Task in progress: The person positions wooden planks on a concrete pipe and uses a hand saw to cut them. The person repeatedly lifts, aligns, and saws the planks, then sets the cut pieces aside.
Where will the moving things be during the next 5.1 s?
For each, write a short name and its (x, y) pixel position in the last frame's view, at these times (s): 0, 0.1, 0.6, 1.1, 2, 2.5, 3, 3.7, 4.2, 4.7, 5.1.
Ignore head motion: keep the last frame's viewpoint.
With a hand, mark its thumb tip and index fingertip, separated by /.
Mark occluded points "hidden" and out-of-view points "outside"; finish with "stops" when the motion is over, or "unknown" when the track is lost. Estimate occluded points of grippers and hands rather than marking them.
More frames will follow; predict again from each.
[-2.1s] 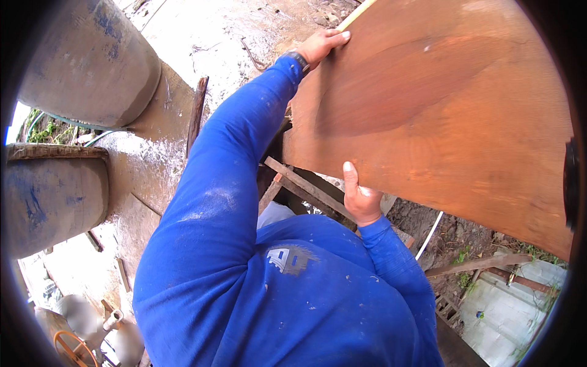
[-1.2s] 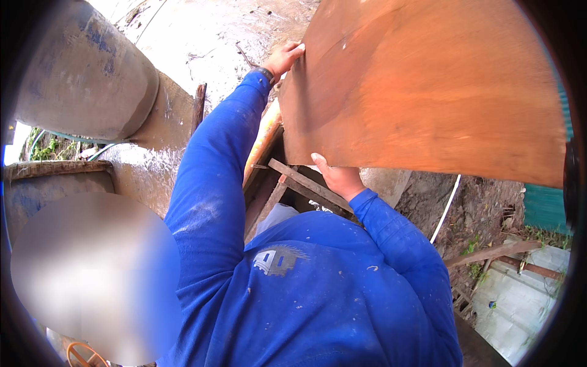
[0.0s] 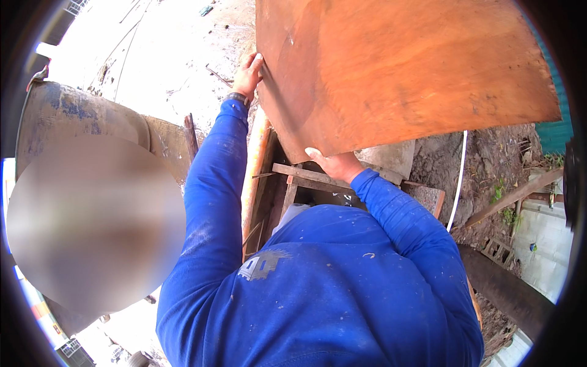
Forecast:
notched reddish plywood sheet: (385, 64) (387, 62) (390, 67) (388, 62) (377, 56) outside (503, 28) (558, 154) (522, 110) (506, 114) (507, 139)
left hand: (261, 55)/(257, 53) (262, 55)/(258, 52) (261, 56)/(259, 53) (265, 58)/(261, 53) (263, 59)/(262, 53) outside unknown
right hand: (310, 153)/(312, 136) (310, 152)/(312, 135) (308, 154)/(310, 140) (310, 158)/(311, 147) (305, 153)/(307, 144) (360, 121)/(360, 95) unknown

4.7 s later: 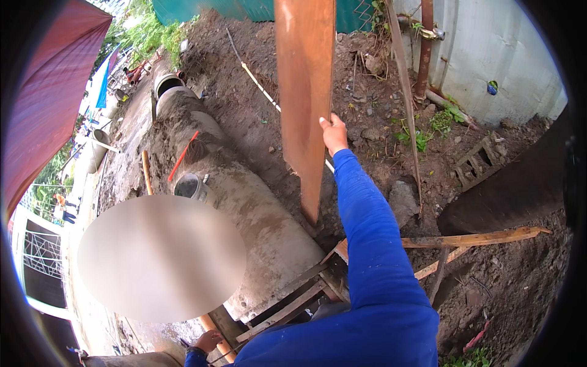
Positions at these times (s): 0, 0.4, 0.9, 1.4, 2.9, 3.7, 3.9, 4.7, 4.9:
notched reddish plywood sheet: (305, 92) (345, 94) (334, 104) stops
narrow splintered plywood plank: (406, 96) (406, 96) (406, 96) (404, 76) (362, 118) (207, 191) (174, 205) (147, 260) (125, 319)
left hand: (222, 337)/(220, 334) (228, 317)/(226, 312) (228, 302)/(228, 296) (237, 295)/(236, 291) (232, 301)/(230, 292) (170, 330)/(170, 325) (166, 331)/(167, 326) (192, 340)/(183, 323) (201, 346)/(194, 327)
right hand: (322, 118)/(324, 113) (350, 111)/(353, 107) (376, 116)/(382, 109) (405, 135)/(412, 127) (380, 122)/(376, 119) (189, 203)/(184, 196) (131, 240)/(124, 226) (131, 328)/(130, 317) (157, 346)/(159, 339)

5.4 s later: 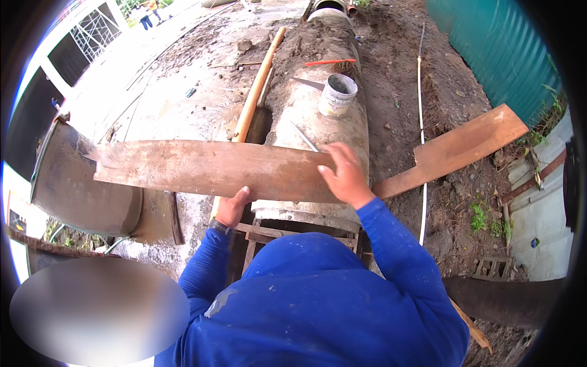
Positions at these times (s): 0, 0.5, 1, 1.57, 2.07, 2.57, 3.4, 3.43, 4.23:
narrow splintered plywood plank: (216, 170) (264, 183) (261, 189) (264, 206) (275, 206) (292, 203) (296, 187) (295, 186) (285, 183)
left hand: (247, 188)/(250, 180) (248, 193)/(254, 192) (262, 201)/(264, 214) (247, 222)/(248, 226) (280, 194)/(282, 189) (305, 191)/(297, 190) (312, 210)/(316, 187) (313, 210)/(316, 187) (314, 203)/(319, 185)
right hand: (326, 168)/(328, 148) (355, 195)/(350, 196) (352, 206)/(351, 207) (345, 225)/(345, 224) (336, 233)/(339, 231) (351, 234)/(354, 235) (362, 223)/(368, 214) (362, 221)/(368, 212) (339, 220)/(337, 205)

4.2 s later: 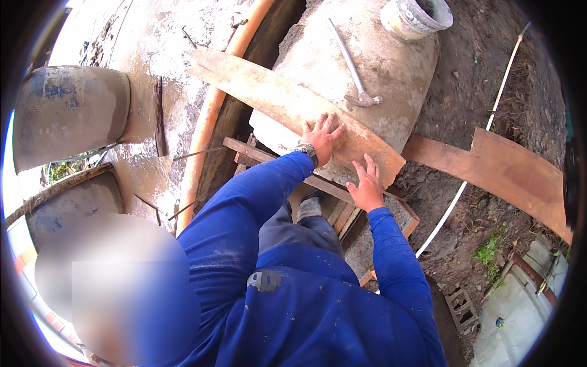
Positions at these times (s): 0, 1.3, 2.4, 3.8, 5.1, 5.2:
narrow splintered plywood plank: (293, 108) (291, 113) (116, 52) (285, 33) (281, 83) (277, 86)
left hand: (327, 150)/(342, 125) (258, 127)/(250, 120) (103, 76)/(109, 60) (202, 97)/(209, 86) (229, 145)/(232, 130) (240, 174)/(243, 160)
right hand: (350, 184)/(356, 162) (383, 161)/(391, 159) (212, 133)/(221, 93) (220, 131)/(218, 126) (251, 123)/(258, 123) (254, 121)/(262, 123)

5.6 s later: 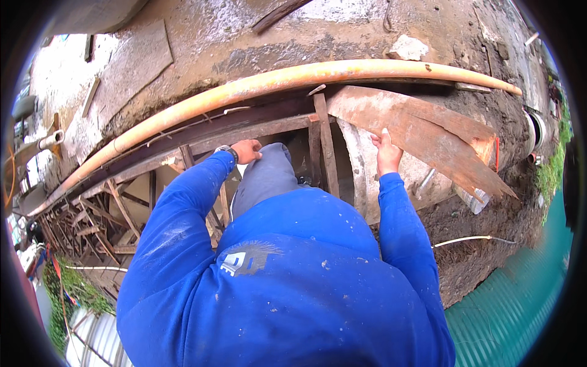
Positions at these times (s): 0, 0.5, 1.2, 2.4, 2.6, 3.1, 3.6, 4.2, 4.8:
narrow splintered plywood plank: (422, 135) (423, 150) (426, 165) (471, 119) (473, 127) (484, 154) (455, 139) (449, 107) (422, 87)
left hand: (262, 157)/(260, 149) (253, 176)/(252, 169) (262, 162)/(262, 154) (275, 153)/(278, 144) (297, 156)/(300, 148) (440, 92)/(449, 69) (475, 106)/(469, 100) (433, 90)/(426, 79) (395, 89)/(395, 82)
right hand: (383, 130)/(380, 129) (397, 140)/(399, 137) (388, 149)/(387, 146) (443, 119)/(441, 117) (455, 129)/(451, 129) (456, 151)/(456, 140) (485, 153)/(488, 129) (469, 140)/(471, 111) (417, 122)/(419, 111)

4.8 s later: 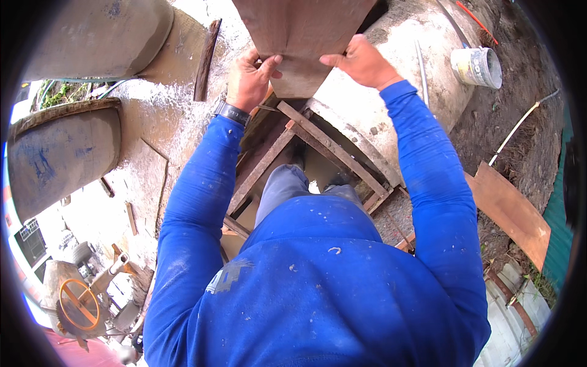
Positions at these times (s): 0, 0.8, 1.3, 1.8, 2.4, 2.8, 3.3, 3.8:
narrow splintered plywood plank: (298, 32) (301, 41) (274, 33) (289, 19) outside outside outside (353, 70)
left hand: (281, 58)/(280, 52) (284, 79)/(280, 73) (275, 70)/(273, 67) (280, 59)/(275, 55) outside unknown
right hand: (323, 61)/(322, 51) (312, 80)/(316, 74) (330, 85)/(331, 76) (368, 178)/(369, 172) (382, 164)/(383, 157) (408, 149)/(416, 130) (433, 144)/(433, 137) (441, 171)/(443, 166)

